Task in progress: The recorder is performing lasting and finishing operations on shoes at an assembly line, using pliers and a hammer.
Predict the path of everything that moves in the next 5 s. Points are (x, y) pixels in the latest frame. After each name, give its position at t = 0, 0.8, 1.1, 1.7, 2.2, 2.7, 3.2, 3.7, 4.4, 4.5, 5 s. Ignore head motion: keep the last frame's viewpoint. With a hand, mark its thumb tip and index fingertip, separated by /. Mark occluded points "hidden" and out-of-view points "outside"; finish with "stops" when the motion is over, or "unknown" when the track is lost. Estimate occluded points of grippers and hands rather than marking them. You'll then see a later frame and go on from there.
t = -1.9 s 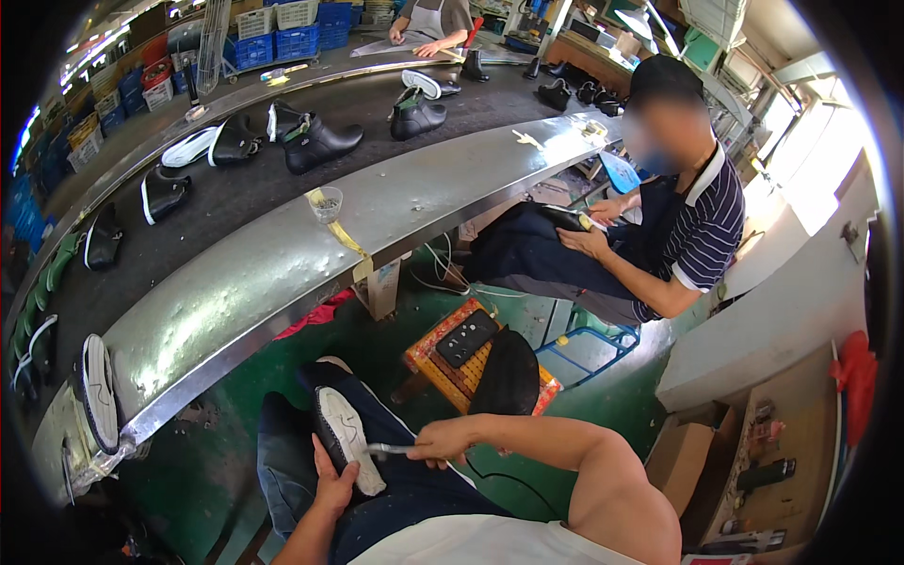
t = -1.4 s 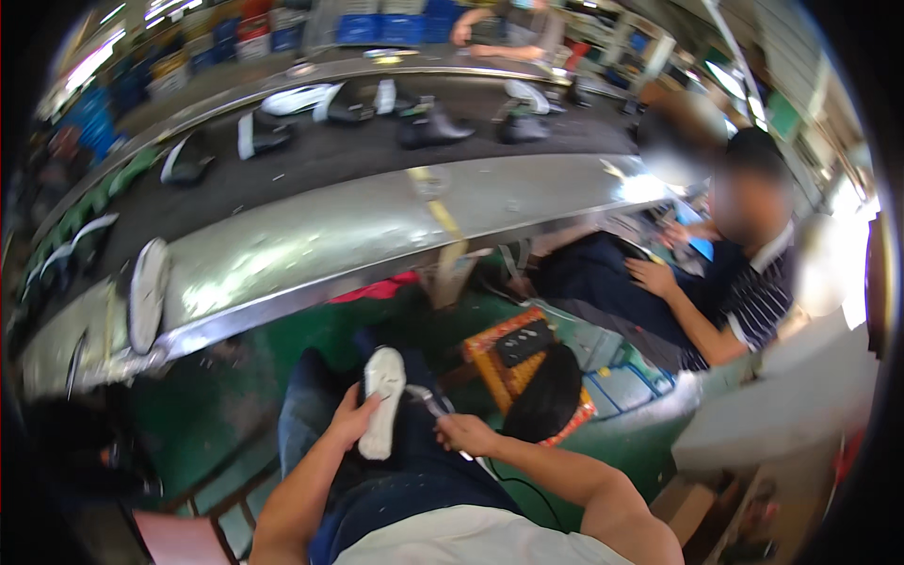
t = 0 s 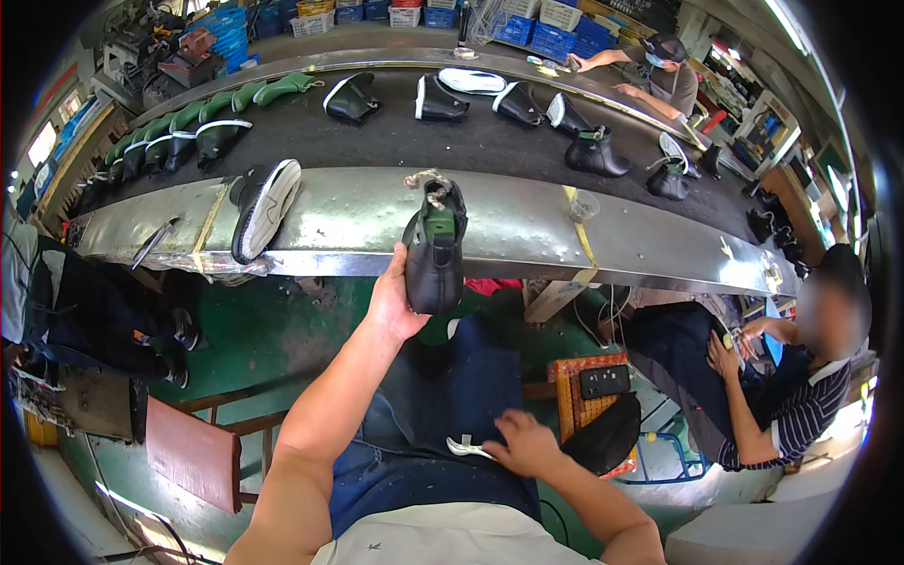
metal lasting pliers: (477, 449) (481, 453) (481, 453) (481, 453) (481, 453) (481, 453) (504, 460) (486, 419) (435, 397) (437, 397) (462, 398)
black ankle boot with white insole: (434, 251) (436, 375) (445, 371) (501, 221) (562, 139) (563, 159) stops
black ankle boot with white insole: (264, 209) (264, 209) (264, 209) (264, 209) (269, 210) (307, 264) (448, 402) (427, 403) (396, 401) (400, 401) (405, 402)
left hand: (397, 245)/(442, 248) (417, 363)/(441, 367) (426, 358)/(445, 366) (339, 243)/(317, 207) (267, 217)/(237, 201) (299, 303)/(275, 271) (445, 407)/(421, 379) (432, 371)/(433, 342) (383, 375)/(381, 351) (387, 378)/(386, 352) (395, 381)/(394, 352)
right hand: (491, 443)/(502, 421) (462, 346)/(436, 359) (475, 349)/(450, 356) (556, 230)/(523, 211) (545, 158)/(569, 164) (479, 394)/(487, 374) (519, 477)/(522, 455) (490, 446)/(484, 438) (432, 414)/(434, 401) (436, 418)/(439, 404) (454, 429)/(455, 424)

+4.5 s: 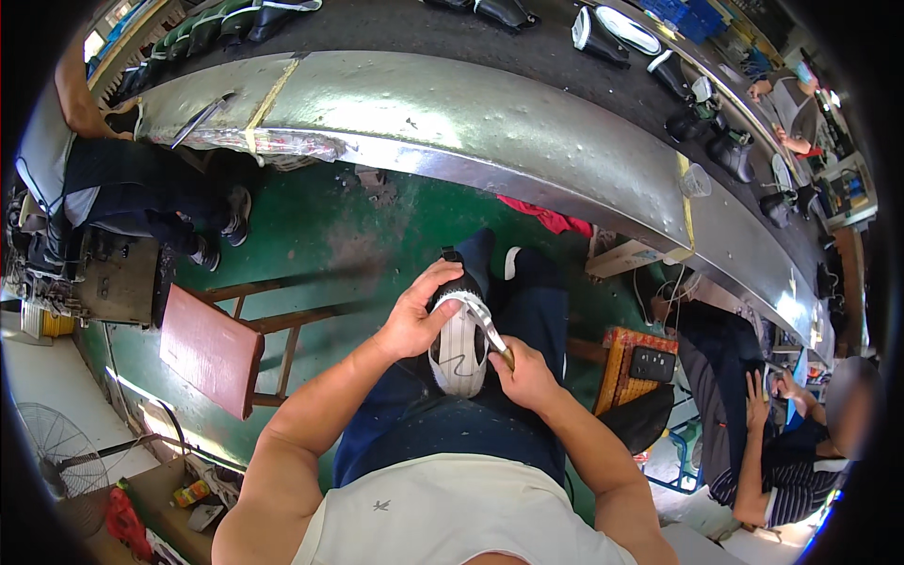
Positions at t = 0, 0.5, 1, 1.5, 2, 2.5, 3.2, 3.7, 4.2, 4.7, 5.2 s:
metal lasting pliers: (490, 331) (519, 340) (496, 327) (560, 350) (536, 361) (519, 356) (566, 337) (539, 323) (537, 320) (518, 351) (558, 351)
black ankle boot with white insole: (459, 332) (464, 335) (460, 334) (513, 343) (518, 346) (509, 329) (510, 331) (512, 334) (510, 333) (512, 334) (520, 314)
left hand: (451, 303)/(457, 274) (459, 308)/(466, 276) (442, 362)/(440, 316) (489, 370)/(488, 319) (502, 365)/(491, 324) (482, 308)/(484, 310) (508, 337)/(523, 309) (495, 343)/(478, 316) (495, 344)/(480, 315) (495, 353)/(482, 317) (487, 362)/(494, 302)
right hand: (492, 359)/(498, 343) (515, 381)/(513, 372) (472, 366)/(497, 343) (543, 384)/(546, 378) (554, 390)/(561, 372) (530, 388)/(535, 367) (570, 362)/(573, 369) (545, 349)/(546, 354) (541, 341)/(542, 350) (528, 362)/(535, 372) (566, 365)/(548, 376)

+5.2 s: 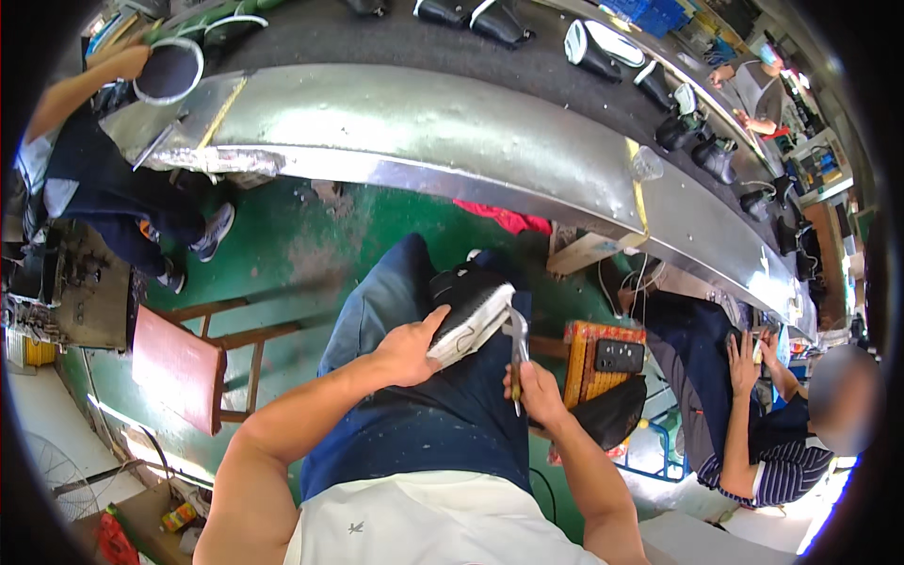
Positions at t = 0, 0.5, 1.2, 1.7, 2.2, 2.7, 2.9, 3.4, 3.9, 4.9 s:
metal lasting pliers: (518, 350) (538, 367) (509, 355) (503, 346) (506, 355) (493, 339) (507, 330) (493, 294) (496, 302) (483, 370)
black ankle boot with white insole: (469, 314) (457, 339) (477, 347) (471, 337) (476, 336) (471, 329) (470, 328) (470, 332) stops
left hand: (438, 364)/(441, 304) (499, 277)/(488, 286) (454, 327)/(454, 319) (458, 345)/(449, 317) (476, 352)/(458, 300) (468, 336)/(454, 290) (467, 331)/(474, 297) (472, 332)/(483, 306) (476, 338)/(446, 291) (476, 335)/(462, 313)
right hand: (522, 363)/(506, 375) (522, 396)/(520, 387) (523, 377)/(533, 370) (525, 352)/(524, 342) (523, 376)/(516, 355) (489, 361)/(492, 367) (501, 351)/(493, 364) (505, 307)/(515, 323) (510, 311)/(519, 333) (504, 390)/(510, 377)

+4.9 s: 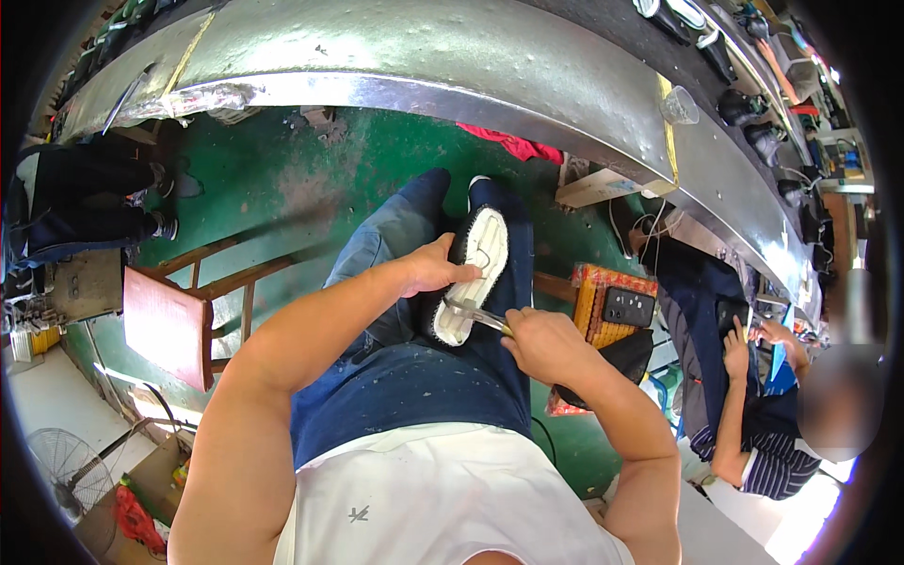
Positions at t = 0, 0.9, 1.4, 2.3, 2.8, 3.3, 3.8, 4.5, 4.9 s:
metal lasting pliers: (484, 318) (509, 321) (512, 307) (483, 336) (492, 336) stops
black ankle boot with white insole: (470, 275) (482, 280) (481, 271) (508, 106) (529, 129) (523, 65) (502, 32) (701, 74) (716, 118)
left hand: (479, 276)/(464, 248) (476, 313)/(449, 247) (482, 313)/(457, 242) (453, 85)/(525, 100) (479, 97)/(526, 113) outside outside outside outside
right hand: (506, 342)/(514, 327) (517, 358)/(517, 367) (510, 333)/(507, 340) (492, 366)/(510, 346) (507, 210)/(557, 140) (512, 152)/(581, 39) (437, 72)/(556, 10) (729, 65)/(721, 63) (704, 99)/(730, 114)

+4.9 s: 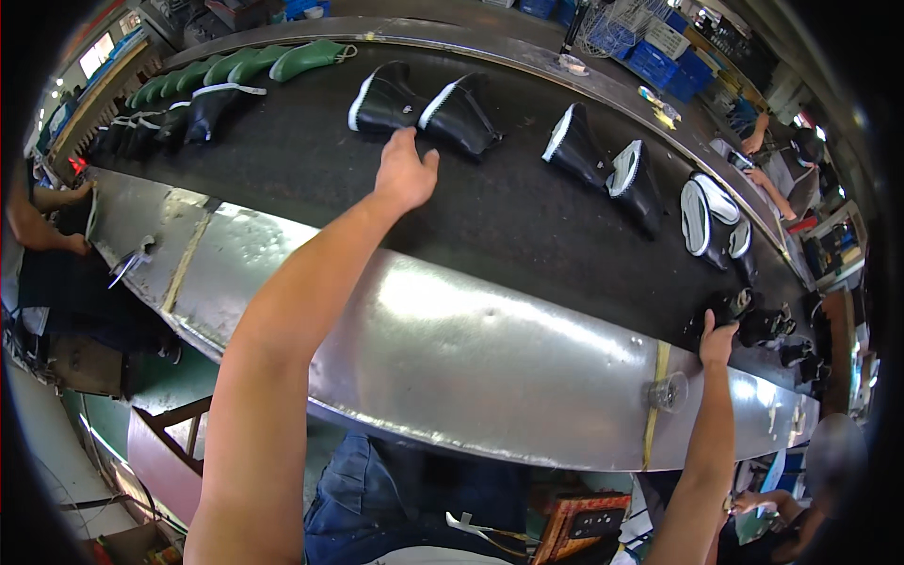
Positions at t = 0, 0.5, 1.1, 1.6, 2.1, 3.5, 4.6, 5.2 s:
metal lasting pliers: (483, 531) (483, 531) (483, 531) hidden hidden hidden (452, 510) (413, 433)
black ankle boot with white insole: (720, 314) (727, 322) (724, 319) (747, 328) stops
black ankle boot with white insole: (634, 185) (634, 185) (634, 185) (634, 185) (634, 185) (445, 553) (393, 548) (406, 527)
black ankle boot with white insole: (575, 145) (575, 145) (575, 145) (584, 133) (446, 228) (357, 388) stops
black ankle boot with white insole: (460, 119) (505, 126) (535, 130) stops
black ankle boot with white insole: (383, 100) (383, 100) (407, 117) (496, 178) stops
left hand: (433, 151)/(410, 128) (505, 163)/(496, 149) (440, 138)/(434, 142) (387, 293)/(393, 274) (339, 326)/(291, 216) outside/(426, 540) (388, 543)/(393, 512) (416, 513)/(426, 479)
right hand: (711, 313)/(735, 318) (714, 319)/(737, 321) (697, 323)/(712, 327) (571, 136)/(592, 137) (558, 189)/(549, 184) outside/(476, 548) outside (432, 551)/(457, 530)

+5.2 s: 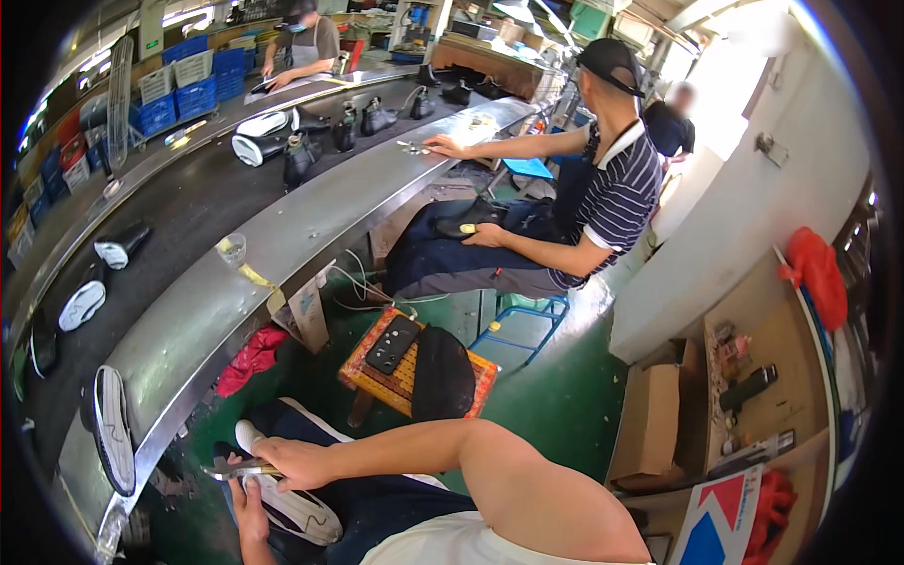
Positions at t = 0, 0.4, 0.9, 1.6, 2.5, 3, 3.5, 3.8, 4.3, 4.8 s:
metal lasting pliers: (243, 469) (239, 481) (227, 444) (299, 483) (278, 456) (309, 451) (346, 469) (331, 481) (318, 481) (337, 474)
black ankle boot with white insole: (290, 508) (296, 510) (288, 520) (281, 514) (284, 503) (296, 497) (300, 490) (302, 485) (299, 490) (298, 479)
left hand: (248, 486)/(237, 467) (257, 479)/(246, 459) (247, 494)/(231, 474) (256, 490)/(242, 470) (265, 481)/(251, 459) (301, 512)/(282, 490) (329, 509)/(290, 497) (337, 504)/(290, 496) (296, 497)/(298, 482) (286, 491)/(283, 485)
right hand: (280, 492)/(256, 460) (270, 472)/(260, 462) (255, 475)/(265, 470) (311, 499)/(320, 500) (302, 483)/(307, 476) (320, 487)/(327, 476) (368, 479)/(360, 467) (358, 475)/(331, 462) (344, 478)/(346, 464) (362, 477)/(352, 466)

